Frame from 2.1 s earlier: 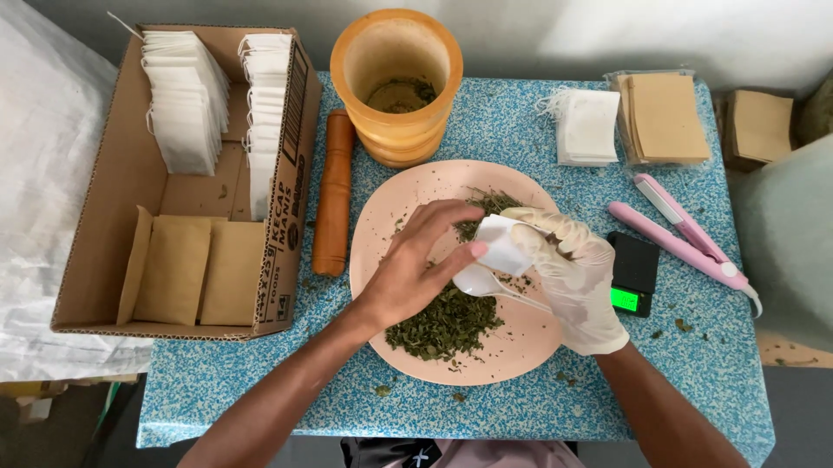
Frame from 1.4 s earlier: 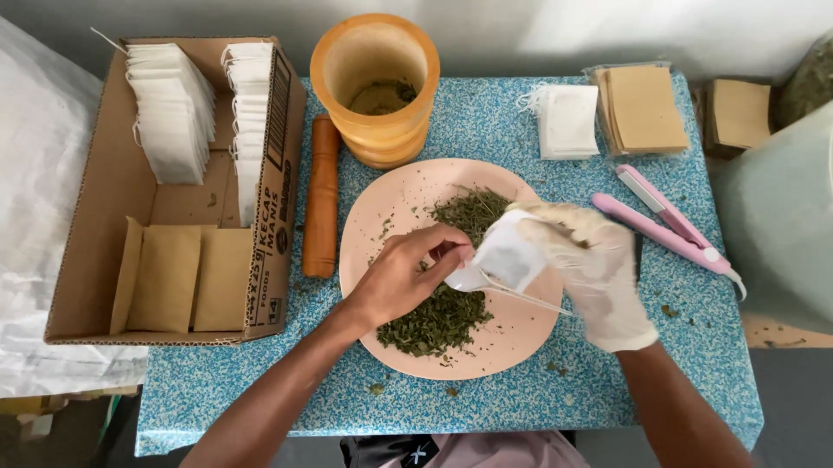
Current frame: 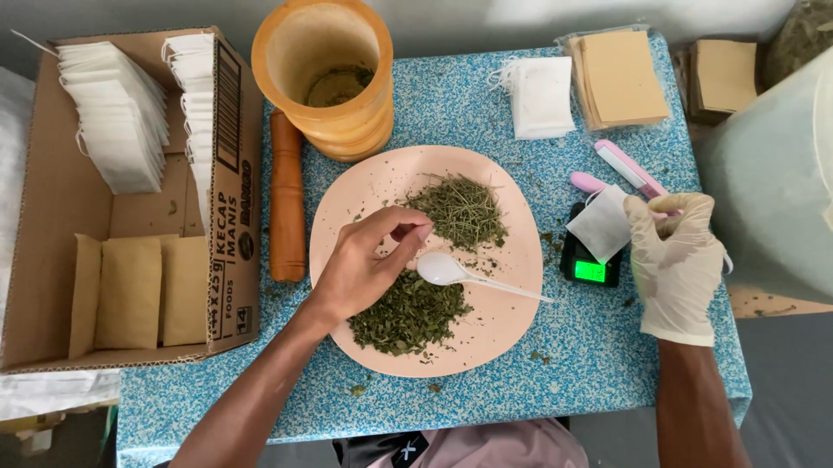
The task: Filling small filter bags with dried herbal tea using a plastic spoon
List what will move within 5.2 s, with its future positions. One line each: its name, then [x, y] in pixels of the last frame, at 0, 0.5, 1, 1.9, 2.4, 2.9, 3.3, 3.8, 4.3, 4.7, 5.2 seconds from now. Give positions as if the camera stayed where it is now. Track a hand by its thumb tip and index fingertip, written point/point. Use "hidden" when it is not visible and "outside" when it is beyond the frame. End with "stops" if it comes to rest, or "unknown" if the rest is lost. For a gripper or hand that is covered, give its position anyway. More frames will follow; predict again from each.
white filter bag: [603, 224] [608, 223] [494, 213] [436, 231] [319, 199] [115, 142] [85, 144] [116, 160] [114, 155] [116, 144] [119, 120]
left hand: [423, 236]/[430, 227] [423, 238]/[429, 232] [439, 234]/[427, 172] [413, 225]/[425, 211] [300, 191]/[303, 174] [121, 143]/[84, 116] [106, 180]/[50, 88] [113, 166]/[101, 105] [129, 192]/[80, 91] [171, 179]/[110, 120] [427, 202]/[427, 171]
right hand: [634, 199]/[661, 212] [647, 202]/[663, 200] [530, 216]/[533, 196] [459, 223]/[461, 206] [361, 198]/[363, 178] [144, 129]/[160, 124] [137, 169]/[138, 154] [191, 174]/[199, 162] [197, 157]/[212, 157] [169, 138]/[170, 125] [464, 166]/[464, 151]

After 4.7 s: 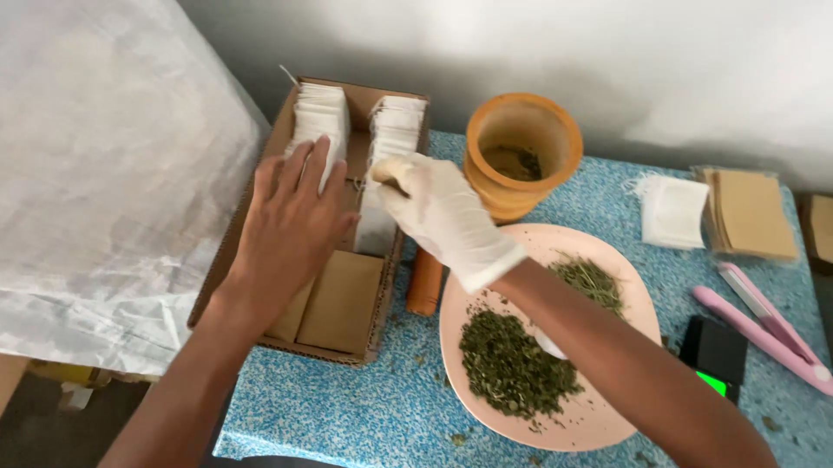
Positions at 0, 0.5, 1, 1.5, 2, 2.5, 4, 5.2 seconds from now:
white filter bag: [337, 187] [411, 193] stops
white filter bag: [675, 211] [675, 211] [675, 211] [686, 219] [693, 234] [611, 273] [592, 331] [589, 331]
left hand: [356, 219]/[340, 165] [577, 301]/[585, 274] [653, 258]/[664, 255] [650, 256]/[660, 249] [698, 246]/[696, 187] [591, 278]/[598, 258] [600, 323]/[625, 316] [590, 308]/[589, 305]
right hand: [371, 188]/[373, 178] [607, 275]/[606, 261] [693, 254]/[694, 240] [692, 249]/[695, 239] [724, 249]/[730, 234] [620, 291]/[626, 281] [594, 328]/[587, 316] [598, 329]/[590, 310]

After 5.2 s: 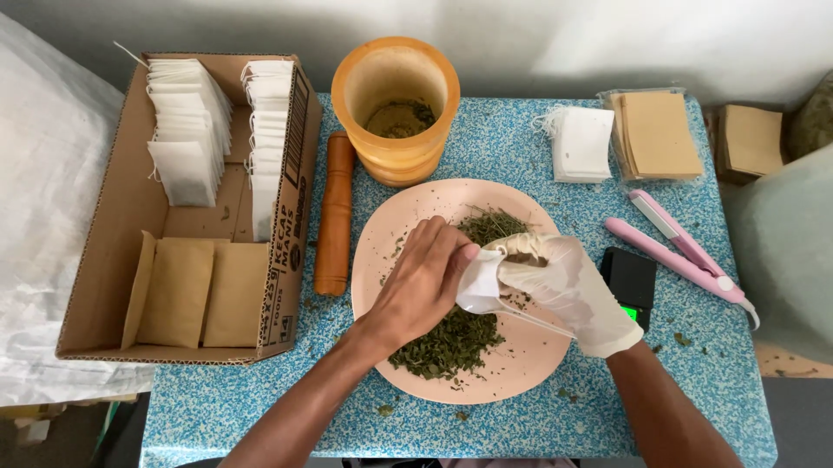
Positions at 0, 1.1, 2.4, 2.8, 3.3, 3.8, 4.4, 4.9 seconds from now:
white filter bag: [479, 277] [473, 269] [474, 258] [476, 260] [476, 264] [471, 261] [476, 266] [472, 259]
left hand: [471, 254]/[472, 251] [472, 267]/[485, 250] [474, 273]/[478, 217] [469, 265]/[478, 219] [468, 265]/[472, 222] [468, 255]/[473, 222] [490, 286]/[503, 255] [487, 275]/[486, 235]
right hand: [491, 273]/[485, 255] [490, 263]/[496, 263] [495, 256]/[498, 248] [489, 260]/[499, 252] [480, 272]/[490, 245] [485, 262]/[493, 250] [490, 265]/[497, 252] [496, 256]/[496, 245]

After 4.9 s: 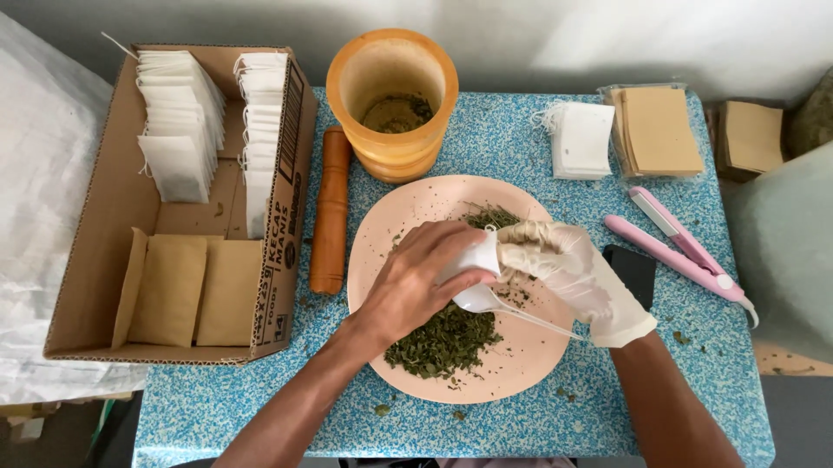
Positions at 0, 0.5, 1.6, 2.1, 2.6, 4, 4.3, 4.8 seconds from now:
white filter bag: [470, 259] [470, 252] [467, 249] [462, 258] [452, 247] [420, 254] [428, 268] [431, 266]
white plastic spoon: [504, 307] [504, 307] [504, 307] [504, 307] [504, 307] [521, 270] [535, 269] [510, 299]
left hand: [485, 275]/[484, 234] [490, 277]/[490, 220] [498, 297]/[475, 201] [479, 278]/[473, 218] [468, 264]/[460, 210] [438, 268]/[427, 218] [446, 284]/[441, 234] [446, 283]/[438, 230]
right hand: [494, 255]/[494, 244] [498, 253]/[503, 222] [502, 278]/[483, 247] [483, 271]/[481, 246] [505, 278]/[492, 248] [522, 277]/[518, 248] [543, 259]/[540, 254] [508, 285]/[504, 288]

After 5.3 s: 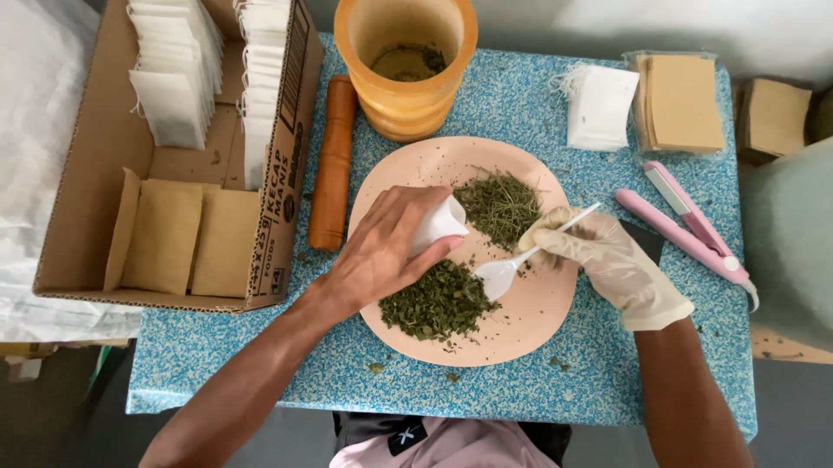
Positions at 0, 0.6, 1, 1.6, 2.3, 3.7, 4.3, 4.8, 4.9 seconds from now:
white filter bag: [440, 222] [445, 238] [450, 245] [455, 244] [446, 235] [433, 203] [432, 209] stops
white plastic spoon: [523, 257] [558, 223] [540, 213] [520, 217] [513, 248] [464, 287] [502, 243] [504, 245] [509, 244]
left hand: [453, 245]/[451, 189] [465, 260]/[462, 203] [470, 267]/[467, 210] [475, 272]/[469, 205] [463, 261]/[457, 195] [452, 224]/[446, 167] [450, 231]/[444, 171] [450, 235]/[453, 181] [450, 235]/[453, 180]
right hand: [533, 232]/[523, 238] [590, 201]/[570, 205] [568, 195]/[556, 198] [520, 197]/[524, 195] [521, 251]/[518, 269] [473, 283]/[461, 274] [515, 238]/[503, 232] [517, 228]/[506, 228] [525, 225]/[510, 227]

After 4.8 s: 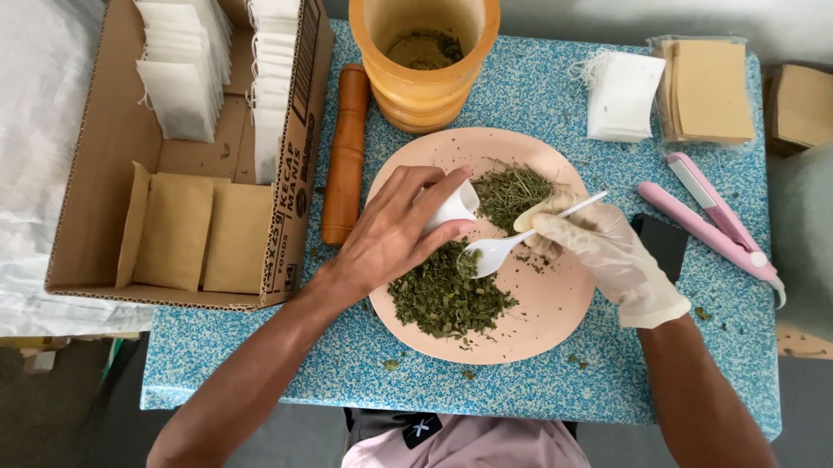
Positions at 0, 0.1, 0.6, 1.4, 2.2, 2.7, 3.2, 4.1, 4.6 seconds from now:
white filter bag: [450, 205] [450, 207] [462, 227] [466, 226] [463, 221] [459, 214] [458, 216] [463, 228] [466, 223]
white plastic spoon: [521, 238] [527, 238] [575, 200] [512, 211] [581, 193] [563, 208] [518, 248] [564, 204] [517, 249]
left hand: [467, 228]/[470, 172] [467, 228]/[470, 171] [479, 252]/[476, 191] [485, 256]/[478, 189] [474, 238]/[486, 184] [474, 235]/[469, 179] [472, 235]/[476, 183] [481, 253]/[478, 190] [473, 243]/[473, 184]
right hand: [535, 220]/[522, 221] [544, 217]/[528, 220] [610, 180]/[592, 184] [505, 204]/[494, 212] [626, 173]/[615, 192] [584, 196]/[564, 196] [537, 230]/[522, 236] [597, 176]/[575, 192] [514, 257]/[507, 232]

